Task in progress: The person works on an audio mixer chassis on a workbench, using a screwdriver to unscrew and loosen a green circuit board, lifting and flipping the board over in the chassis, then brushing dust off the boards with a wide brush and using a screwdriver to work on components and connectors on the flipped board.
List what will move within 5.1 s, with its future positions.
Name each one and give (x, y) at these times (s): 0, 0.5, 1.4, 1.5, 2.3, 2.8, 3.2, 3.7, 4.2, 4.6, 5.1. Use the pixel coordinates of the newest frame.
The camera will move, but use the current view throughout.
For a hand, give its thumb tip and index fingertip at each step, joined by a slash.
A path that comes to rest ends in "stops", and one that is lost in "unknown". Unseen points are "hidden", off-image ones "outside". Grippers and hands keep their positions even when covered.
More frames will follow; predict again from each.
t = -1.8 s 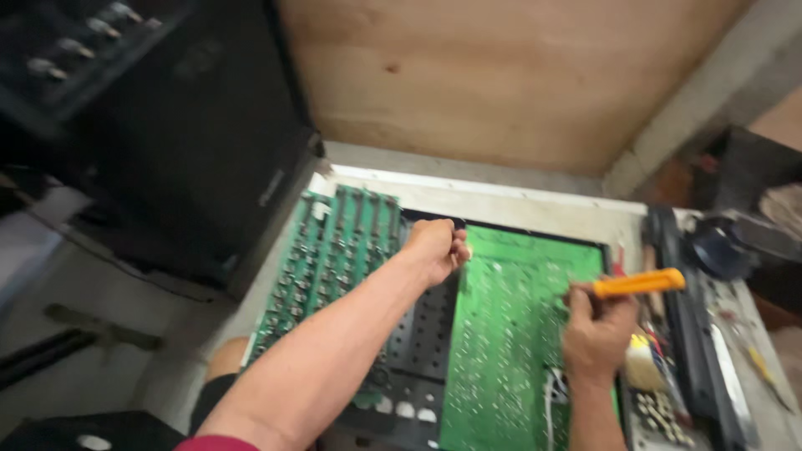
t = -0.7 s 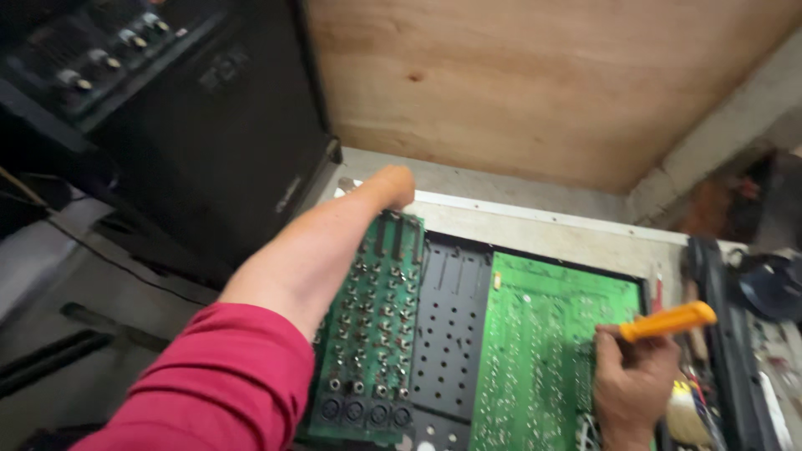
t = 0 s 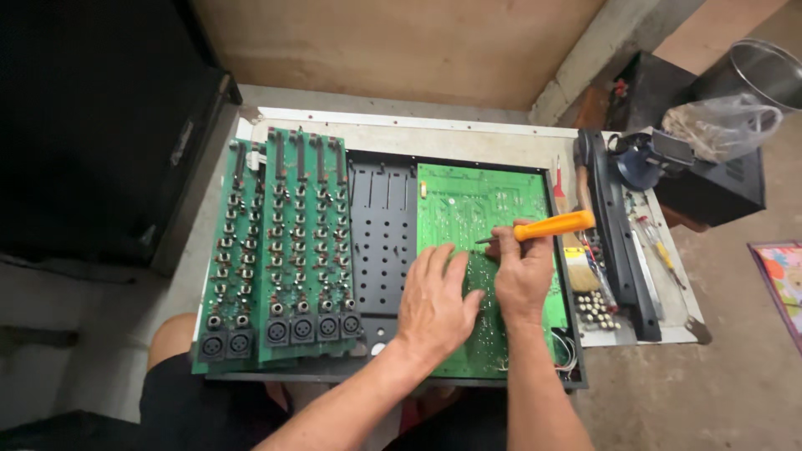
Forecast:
orange-handled screwdriver: (536, 229) (528, 223) (517, 216) (517, 219) (522, 225) (522, 214) (524, 218) (527, 223) stops

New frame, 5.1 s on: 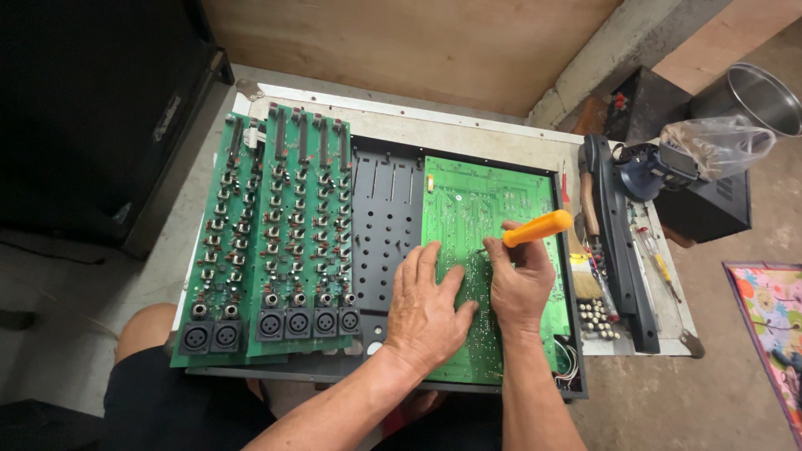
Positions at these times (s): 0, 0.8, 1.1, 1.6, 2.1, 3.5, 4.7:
orange-handled screwdriver: (525, 233) (533, 230) (532, 229) (523, 249) (506, 256) (536, 249) (588, 296)
left hand: (474, 307)/(459, 266) (469, 284)/(465, 258) (472, 263)/(471, 250) (449, 217)/(447, 216) (306, 97)/(310, 100) (431, 245)/(428, 216) (419, 281)/(408, 259)
right hand: (488, 241)/(506, 224) (501, 238)/(520, 219) (499, 240)/(517, 222) (490, 241)/(509, 228) (484, 240)/(488, 230) (525, 232)/(524, 232) (578, 279)/(572, 279)

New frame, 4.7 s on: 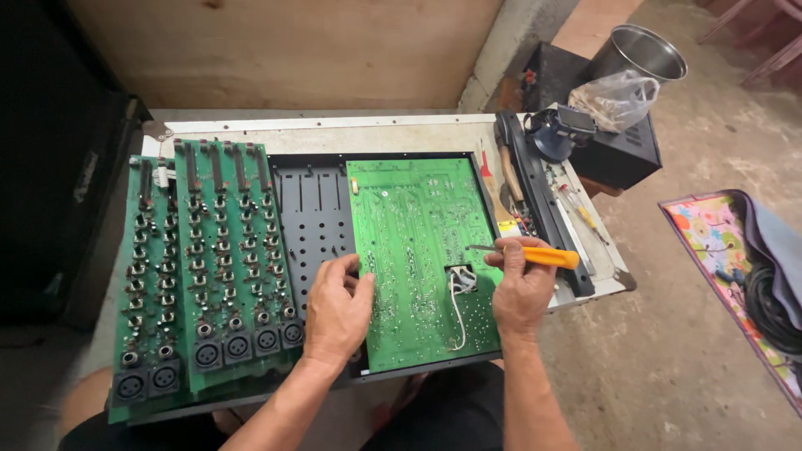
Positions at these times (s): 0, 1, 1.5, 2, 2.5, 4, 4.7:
orange-handled screwdriver: (526, 254) (499, 216) (501, 219) (515, 218) (502, 215) (420, 227) (316, 187)
left hand: (369, 276)/(356, 258) (371, 278)/(358, 261) (371, 278)/(360, 266) (410, 279)/(401, 252) (459, 238)/(468, 216) (301, 145)/(313, 138) (243, 136)/(243, 129)
right hand: (514, 241)/(510, 243) (476, 233)/(488, 219) (471, 233)/(484, 218) (478, 230)/(497, 215) (478, 231)/(489, 215) (398, 225)/(399, 204) (300, 195)/(300, 167)

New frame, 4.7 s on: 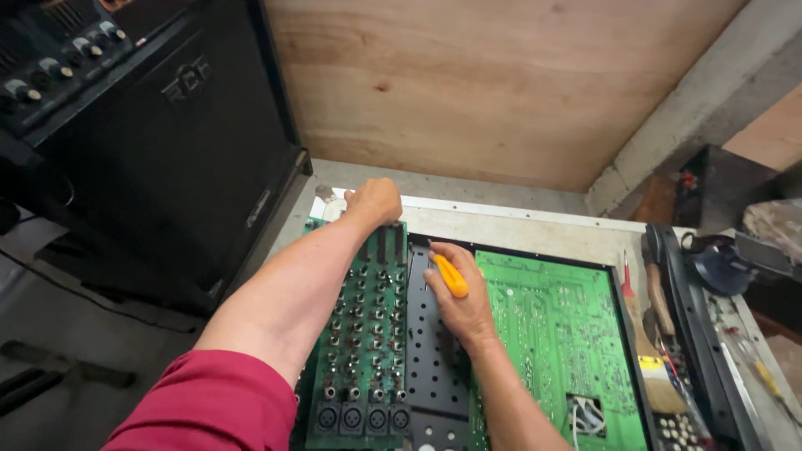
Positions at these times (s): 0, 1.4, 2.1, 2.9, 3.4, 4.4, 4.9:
orange-handled screwdriver: (445, 269) outside outside outside outside outside outside
large bright green circuit board: (551, 360) (532, 370) (534, 368) (549, 378) stops
left hand: (389, 207)/(390, 200) (471, 394)/(448, 380) (471, 385)/(459, 383) (532, 422)/(513, 414) (534, 422)/(530, 419) (560, 399)/(548, 389) (564, 406)/(574, 412)
right hand: (429, 273)/(434, 247) outside outside outside outside outside outside

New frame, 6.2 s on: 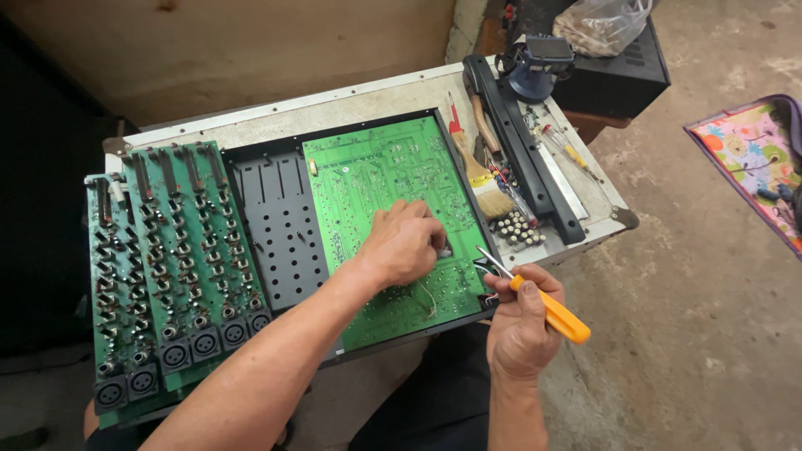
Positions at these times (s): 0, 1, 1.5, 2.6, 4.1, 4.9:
orange-handled screwdriver: (535, 296) (535, 294) (526, 293) (537, 265) (480, 267) (467, 266)
white wire bundle: (440, 251) (414, 272) (423, 289) hidden (436, 232) (431, 225)
left hand: (427, 248)/(436, 253) (422, 244)/(424, 232) (442, 234)/(439, 228) (438, 247)/(440, 246) (431, 246)/(433, 244) (434, 241)/(431, 231)
right hand: (529, 284)/(530, 270) (518, 280)/(520, 268) (508, 272)/(508, 263) (521, 245)/(524, 239) (481, 266)/(484, 260) (467, 259)/(476, 242)

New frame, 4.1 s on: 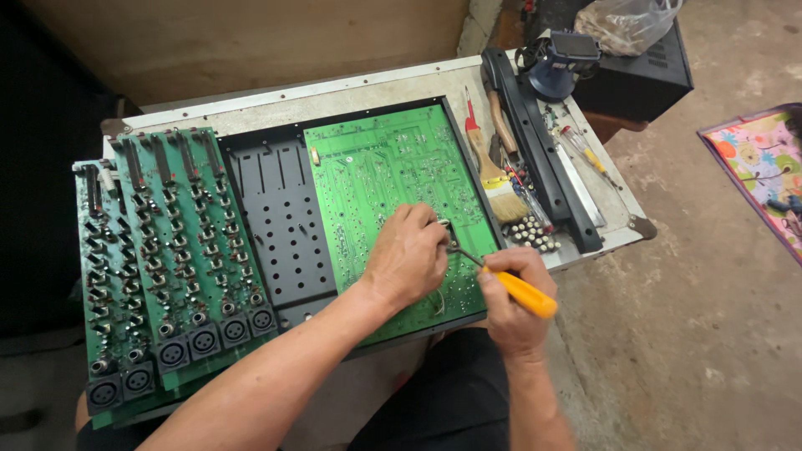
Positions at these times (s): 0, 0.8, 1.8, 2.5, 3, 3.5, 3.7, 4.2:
orange-handled screwdriver: (504, 282) (495, 287) (453, 273) (511, 234) (504, 331) stops
left hand: (439, 246)/(442, 245) (442, 241)/(440, 232) (443, 240)/(424, 222) (436, 229)/(435, 223) (446, 243)/(448, 234) (439, 244)/(448, 238) (438, 243)/(449, 236) (443, 244)/(452, 232)
right hand: (491, 270)/(495, 264) (477, 264)/(488, 247) (470, 256)/(477, 234) (520, 227)/(528, 219) (465, 227)/(462, 224) (471, 233)/(465, 233) (466, 235)/(468, 229) (469, 244)/(469, 234)

